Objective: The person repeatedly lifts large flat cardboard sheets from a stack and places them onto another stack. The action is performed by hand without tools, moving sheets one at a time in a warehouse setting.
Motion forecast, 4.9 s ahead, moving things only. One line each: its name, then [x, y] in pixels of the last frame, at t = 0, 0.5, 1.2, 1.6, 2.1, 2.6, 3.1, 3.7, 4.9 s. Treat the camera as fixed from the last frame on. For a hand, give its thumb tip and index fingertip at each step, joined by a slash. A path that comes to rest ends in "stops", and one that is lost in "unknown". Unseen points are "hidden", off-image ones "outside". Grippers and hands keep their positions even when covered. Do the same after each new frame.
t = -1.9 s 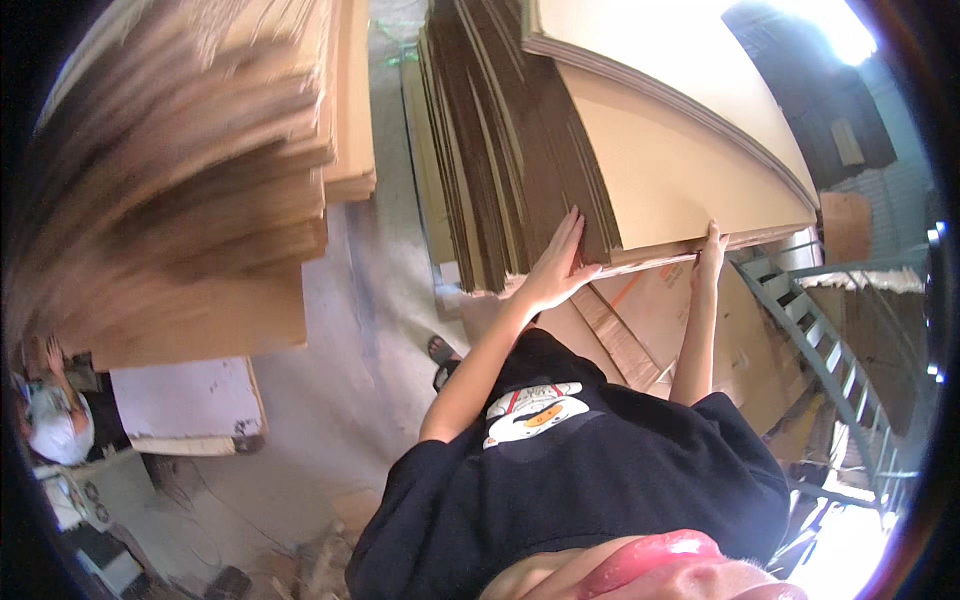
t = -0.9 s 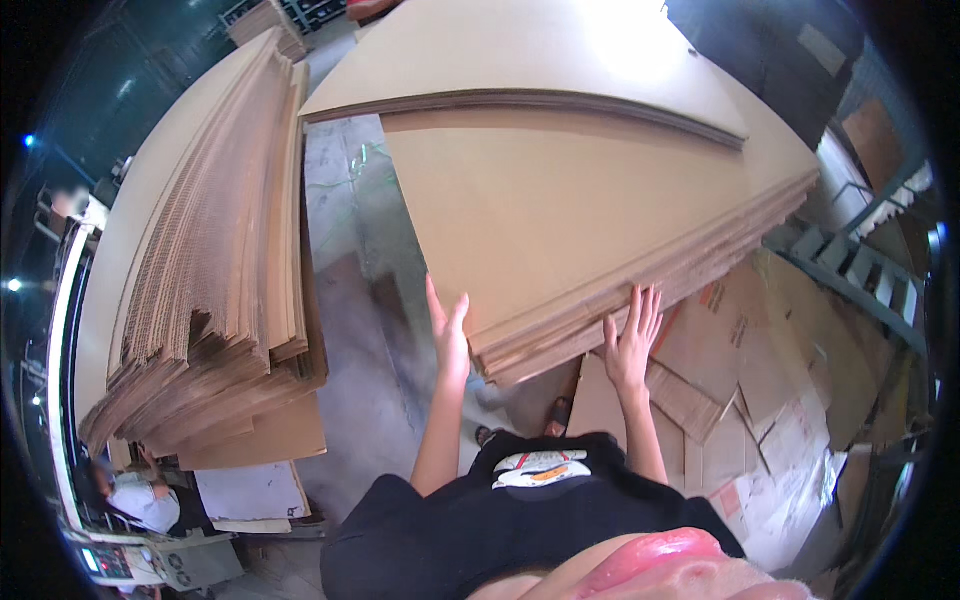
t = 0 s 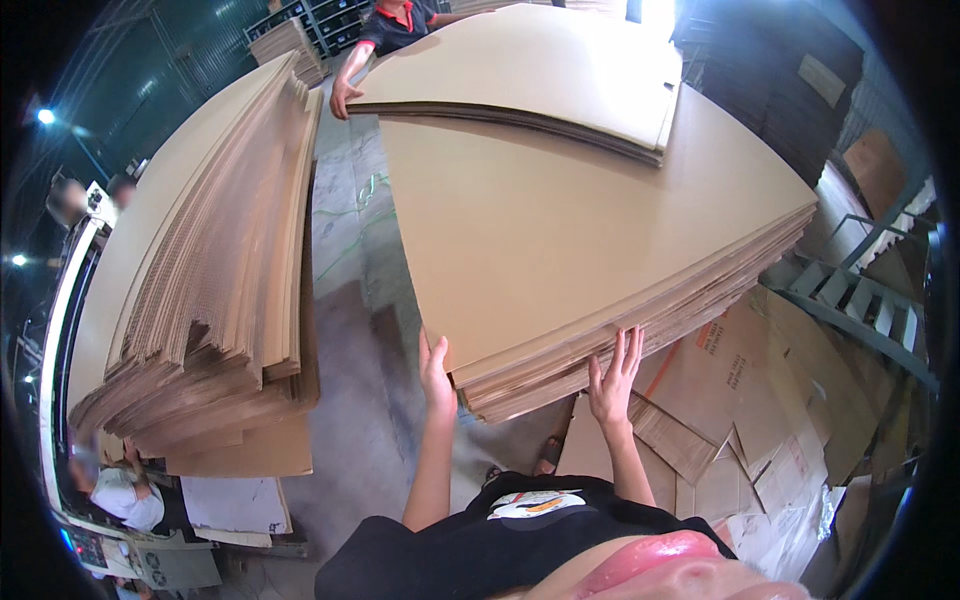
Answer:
bundle of cardboard sheets: [525, 67] [525, 67] [525, 67] [525, 67] [525, 67] [525, 67] [624, 113] [594, 137] [456, 174]
left hand: [442, 339]/[433, 317] [439, 340]/[431, 319] [439, 340]/[430, 318] [440, 340]/[432, 318] [422, 343]/[418, 320] [413, 349]/[409, 326] [417, 348]/[412, 323] [422, 349]/[414, 324] [358, 248]/[387, 241]

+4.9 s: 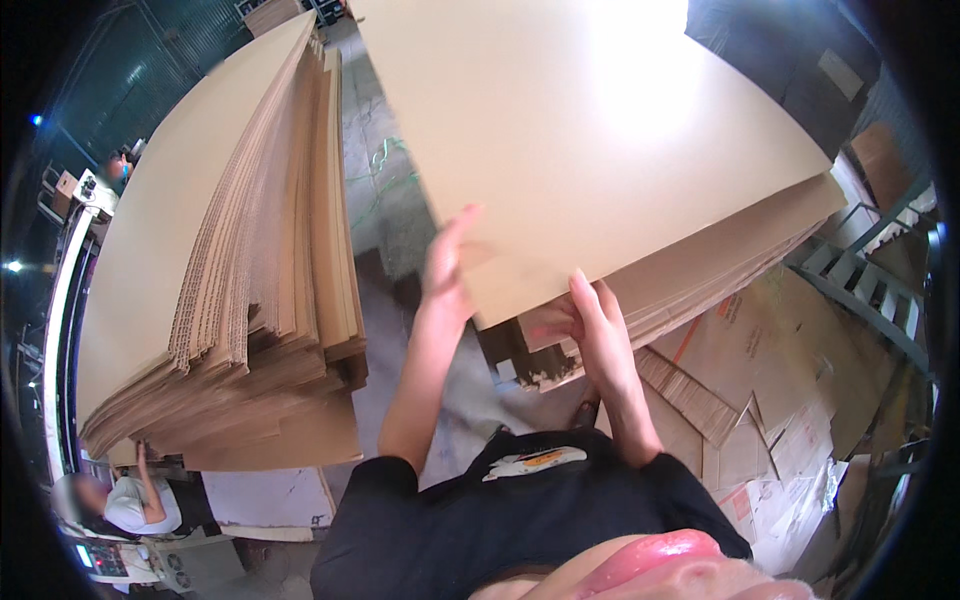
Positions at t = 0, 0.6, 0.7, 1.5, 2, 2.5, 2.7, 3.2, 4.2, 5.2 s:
bundle of cardboard sheets: [585, 135] [616, 98] [602, 95] outside [154, 108] [176, 184] [170, 204] [139, 255] [147, 229] [147, 229]
bundle of cardboard sheets: [705, 255] [705, 255] [705, 255] [705, 255] [705, 255] [705, 255] [705, 255] [705, 255] [705, 255] [553, 210]
left hand: [469, 205]/[493, 200] [511, 140]/[525, 138] [514, 137]/[523, 131] [396, 248]/[256, 179] [152, 353]/[146, 334] [143, 388]/[153, 369] [129, 399]/[122, 360] [147, 416]/[90, 394] [557, 279]/[516, 264] [572, 336]/[556, 309]
right hand: [578, 268]/[550, 266] [796, 170]/[779, 153] [780, 164]/[764, 146] outside unknown

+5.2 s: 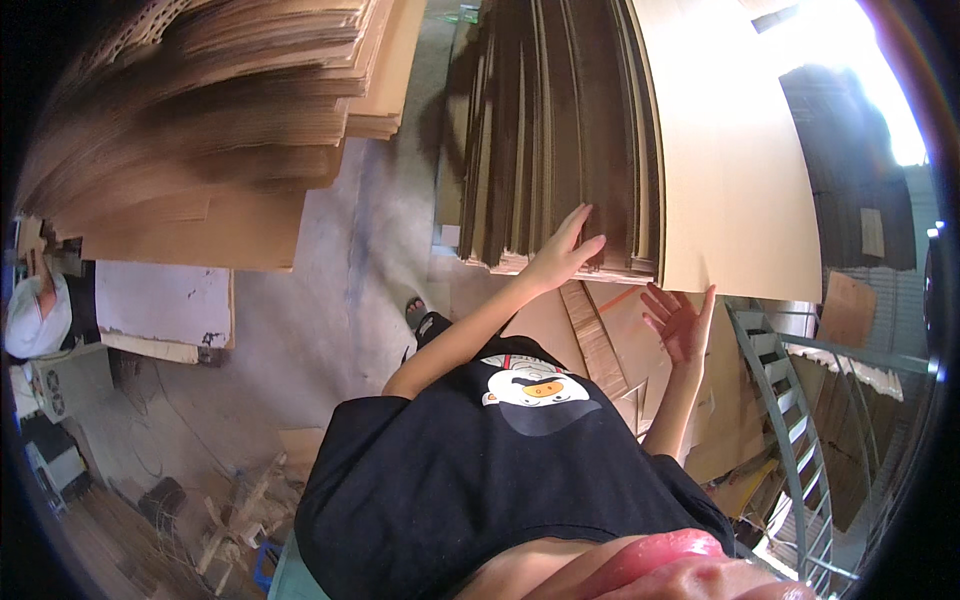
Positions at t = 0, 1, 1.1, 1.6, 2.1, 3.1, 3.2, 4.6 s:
bundle of cardboard sheets: [727, 142] [774, 136] [770, 129] [773, 133] [774, 137] [758, 95] [749, 91] [733, 51]
left hand: [600, 239]/[586, 207] [601, 211]/[581, 176] [612, 215]/[579, 172] [639, 232]/[620, 196] [683, 255]/[648, 175] [594, 136]/[567, 111] [600, 130]/[571, 104] [627, 191]/[615, 151]
right hand: [716, 286]/[664, 283] [724, 280]/[689, 265] [731, 282]/[696, 268] [759, 311]/[737, 297] [778, 295]/[754, 278] [695, 188]/[669, 168] [693, 197]/[658, 178] [689, 89]/[667, 96]

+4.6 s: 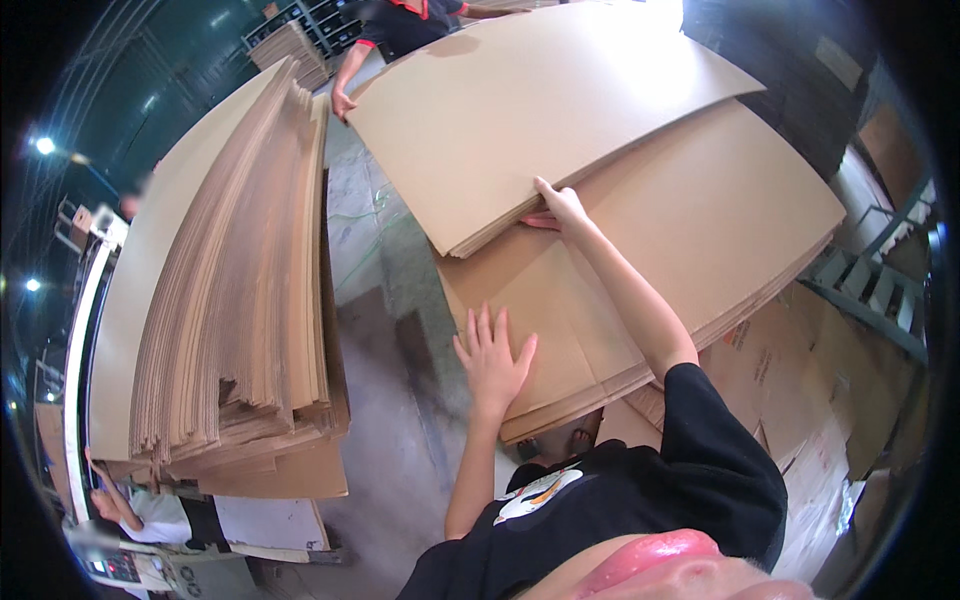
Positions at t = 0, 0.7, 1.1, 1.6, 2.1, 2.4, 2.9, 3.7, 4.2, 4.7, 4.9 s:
bundle of cardboard sheets: [525, 105] [521, 75] [521, 75] [665, 95] [626, 90] [606, 113] [578, 147] [578, 142] [309, 113] [205, 231] [182, 279]
left hand: [530, 339]/[500, 311] [546, 349]/[513, 316] [518, 348]/[491, 321] [510, 335]/[481, 317] [522, 326]/[492, 306] [515, 284]/[511, 277] [489, 223]/[502, 224] [511, 242]/[526, 238] [178, 393]/[175, 283] [77, 334]/[72, 348] [104, 378]/[111, 378]
right hand: [541, 177]/[541, 196] [760, 264]/[749, 267] [794, 195]/[779, 201] [818, 212]/[828, 232] [802, 202]/[805, 225] [740, 223]/[749, 248] [617, 232]/[606, 269] [779, 193]/[748, 189] [648, 108]/[616, 105] [258, 482]/[200, 455] [270, 349]/[215, 286]

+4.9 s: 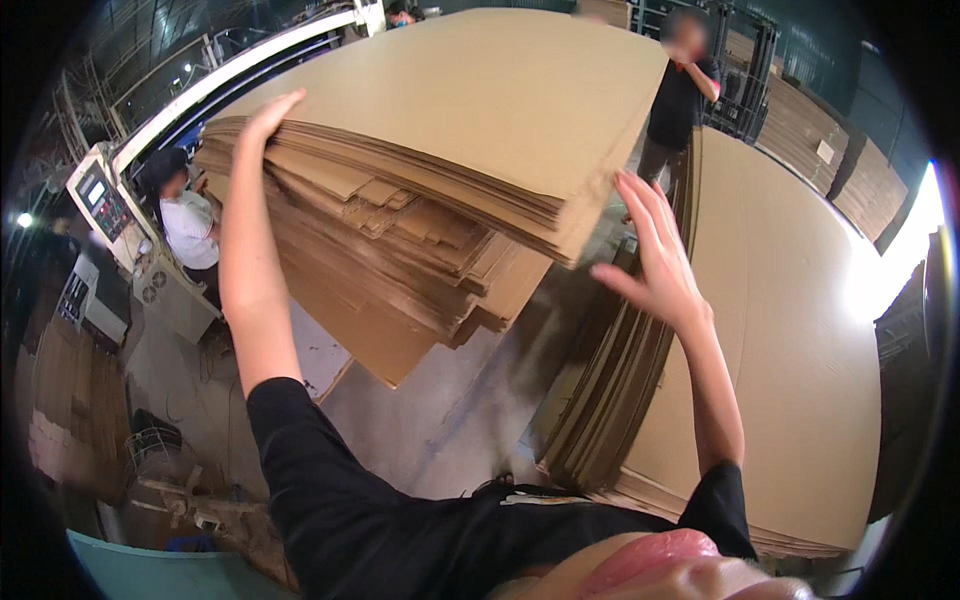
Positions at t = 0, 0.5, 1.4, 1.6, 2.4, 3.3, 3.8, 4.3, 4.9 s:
bundle of cardboard sheets: [458, 105] [386, 112] [488, 109] stops
bundle of creased cardboard sheets: [773, 330] [773, 330] [773, 330] [773, 330] [773, 330] [757, 373] [754, 361] [762, 363] [769, 370]
left hand: [292, 89]/[291, 96] [213, 180]/[214, 169] [636, 401]/[628, 386] [615, 395]/[619, 386] [626, 420]/[624, 401] [648, 464]/[652, 446] [630, 471]/[631, 458] [623, 468]/[625, 458] [617, 465]/[618, 453]
right hand: [589, 274]/[614, 185] [411, 212]/[412, 131] [682, 463]/[696, 450] [676, 466]/[687, 455] [693, 494]/[721, 483] [703, 519]/[736, 498] [690, 524]/[713, 502] [689, 524]/[709, 501] [678, 525]/[706, 500]

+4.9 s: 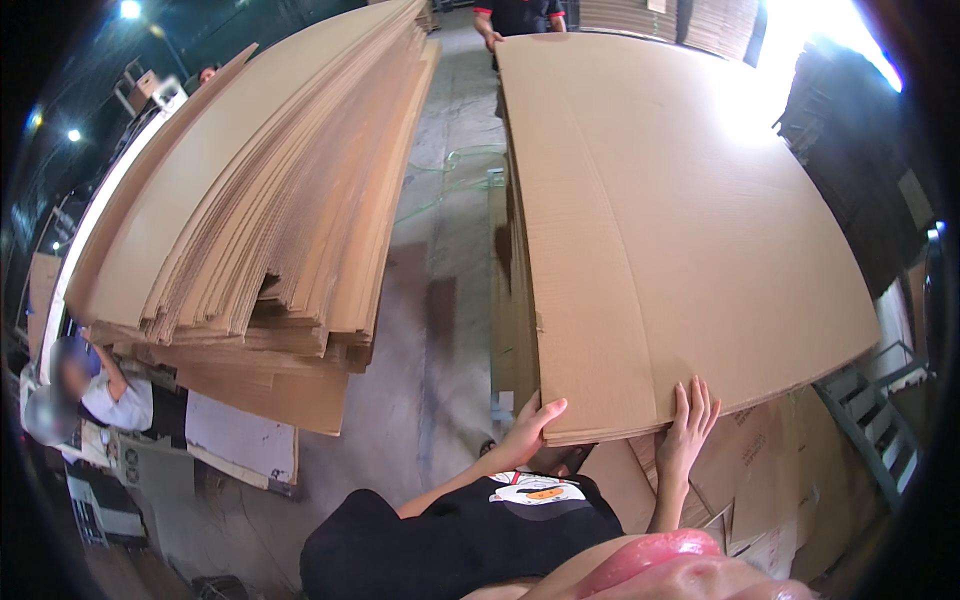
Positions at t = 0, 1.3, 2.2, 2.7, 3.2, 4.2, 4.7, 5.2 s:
bundle of creased cardboard sheets: [667, 225] [684, 235] [674, 232] [634, 236] stops
left hand: [561, 401]/[563, 385] [533, 390]/[544, 387] [531, 391]/[544, 386] [552, 382]/[556, 375] stops
right hand: [670, 423]/[683, 386] [733, 344]/[730, 337] [730, 340]/[727, 335] [727, 321]/[727, 317] [732, 315]/[728, 313] [735, 322]/[732, 317] [745, 327]/[737, 328] [753, 328]/[740, 333]

